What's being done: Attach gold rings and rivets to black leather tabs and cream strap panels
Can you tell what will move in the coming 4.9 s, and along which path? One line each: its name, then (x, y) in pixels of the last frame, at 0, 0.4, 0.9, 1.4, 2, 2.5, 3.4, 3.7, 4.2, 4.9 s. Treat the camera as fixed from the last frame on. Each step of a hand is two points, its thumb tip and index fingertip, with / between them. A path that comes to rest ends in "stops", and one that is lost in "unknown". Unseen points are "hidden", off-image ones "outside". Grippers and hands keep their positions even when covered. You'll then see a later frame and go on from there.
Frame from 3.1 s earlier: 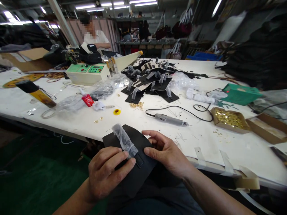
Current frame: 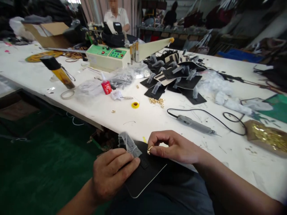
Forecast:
black and cream leather panel with wrapped handle: (141, 169) (178, 195) (209, 212) (203, 203) (200, 198) (202, 198) (208, 207) (206, 207) (173, 175) (170, 166)
gold ring fitting: (150, 150) (216, 195) outside (258, 208) (243, 195) (247, 197) (254, 210) (249, 212) hidden hidden
left hand: (132, 167)/(138, 161) (165, 183)/(175, 180) (194, 202)/(202, 193) (188, 190)/(199, 187) (190, 188)/(210, 190) (192, 189)/(212, 193) (201, 198)/(215, 200) (198, 200)/(216, 205) (187, 155)/(183, 152) (180, 145)/(179, 143)
right hand: (150, 150)/(152, 152) (188, 179)/(186, 182) (216, 195)/(213, 199) (212, 186)/(207, 188) (203, 180)/(203, 176) (209, 185)/(202, 187) (213, 199)/(209, 194) (210, 201)/(205, 196) (192, 156)/(196, 162) (187, 144)/(188, 148)

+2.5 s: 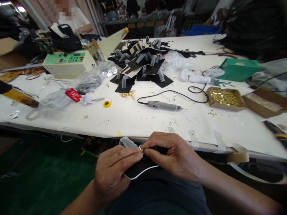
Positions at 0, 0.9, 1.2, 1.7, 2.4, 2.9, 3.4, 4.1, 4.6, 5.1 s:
black and cream leather panel with wrapped handle: (139, 164) (144, 168) (145, 170) (137, 155) (140, 148) (139, 148) (138, 149) (146, 140) (148, 139) (140, 149)
gold ring fitting: (141, 149) (145, 157) (146, 160) hidden hidden hidden hidden hidden hidden hidden
left hand: (136, 160)/(144, 156) (140, 164)/(147, 161) (142, 166)/(148, 164) (148, 134)/(147, 133) (148, 127)/(149, 126) (147, 126)/(148, 115) (148, 127)/(150, 124) stops
right hand: (145, 151)/(142, 155) (154, 162)/(145, 158) (154, 164)/(145, 161) (151, 133)/(156, 137) (153, 125)/(155, 128) (152, 125)/(153, 128) (152, 124)/(151, 124) (201, 124)/(199, 124) (231, 122)/(228, 122) (225, 119)/(226, 123)

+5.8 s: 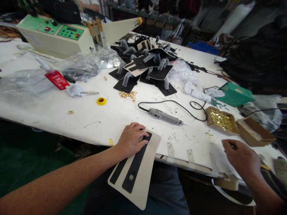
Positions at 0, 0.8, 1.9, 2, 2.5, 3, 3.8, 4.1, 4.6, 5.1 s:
grey corded electric screwdriver: (165, 117) (165, 117) (165, 117) (165, 117) (165, 117) (163, 115) (170, 113) (169, 115) (166, 117) (166, 119)
small gold screw rivet: (193, 143) (147, 134) (146, 133) (147, 134) (147, 134) (147, 138) stops
right hand: (220, 143)/(221, 143) (148, 137)/(147, 139) (146, 137)/(149, 138) (147, 137)/(148, 138) (148, 134)/(149, 138) (162, 117)/(163, 113) (148, 120)/(153, 126) (146, 121)/(151, 126) (144, 124)/(150, 130) (143, 126)/(148, 128)

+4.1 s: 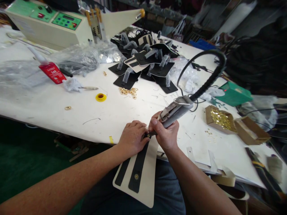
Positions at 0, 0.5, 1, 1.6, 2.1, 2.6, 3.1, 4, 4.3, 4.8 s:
grey corded electric screwdriver: (173, 113) (170, 115) (169, 117) (175, 121) (171, 122) (176, 126) (150, 123) (170, 126) (174, 126) (178, 126)
left hand: (148, 138)/(148, 134) (149, 137)/(148, 132) (148, 136)/(148, 133) (149, 137)/(148, 133) (147, 136)/(148, 133) (149, 137)/(148, 134) (147, 134)/(149, 128) (148, 137)/(146, 134) (148, 137)/(147, 134) (149, 136)/(148, 133)
right hand: (150, 119)/(154, 124) (148, 122)/(153, 128) (146, 124)/(151, 126) (151, 124)/(155, 126) (147, 126)/(153, 128) (152, 126)/(158, 129) (135, 132)/(141, 133) (150, 125)/(156, 129) (153, 126)/(157, 128) (154, 126)/(159, 128)

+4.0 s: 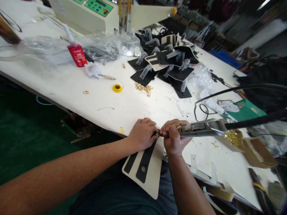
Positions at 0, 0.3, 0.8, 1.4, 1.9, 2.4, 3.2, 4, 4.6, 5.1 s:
black and cream leather panel with wrapped handle: (145, 162) (145, 162) (145, 162) (145, 160) (146, 158) (144, 164) (163, 180) (160, 165) (160, 166) (158, 169)
grey corded electric screwdriver: (197, 129) (199, 130) (201, 131) (192, 120) (172, 115) (177, 122) stops
gold ring fitting: hidden hidden hidden hidden hidden hidden (197, 201) (179, 200) (171, 192) (165, 187)
left hand: (158, 136)/(156, 133) (158, 136)/(157, 133) (159, 136)/(158, 132) (157, 137)/(158, 132) (158, 137)/(159, 127) (157, 139)/(159, 128) (143, 154)/(142, 143) (167, 204)/(163, 177) (160, 174)/(160, 163) (157, 169)/(157, 159)
right hand: (170, 125)/(173, 129) (172, 126)/(175, 130) (173, 126)/(175, 129) (173, 124)/(168, 128) (170, 118)/(172, 113) (168, 138)/(166, 132) outside (176, 205)/(182, 194) (166, 189)/(161, 188) (169, 199)/(166, 196)

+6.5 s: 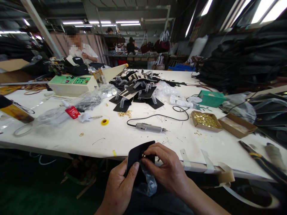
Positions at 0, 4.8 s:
right hand: (145, 158)/(144, 156) (78, 133)/(79, 132)

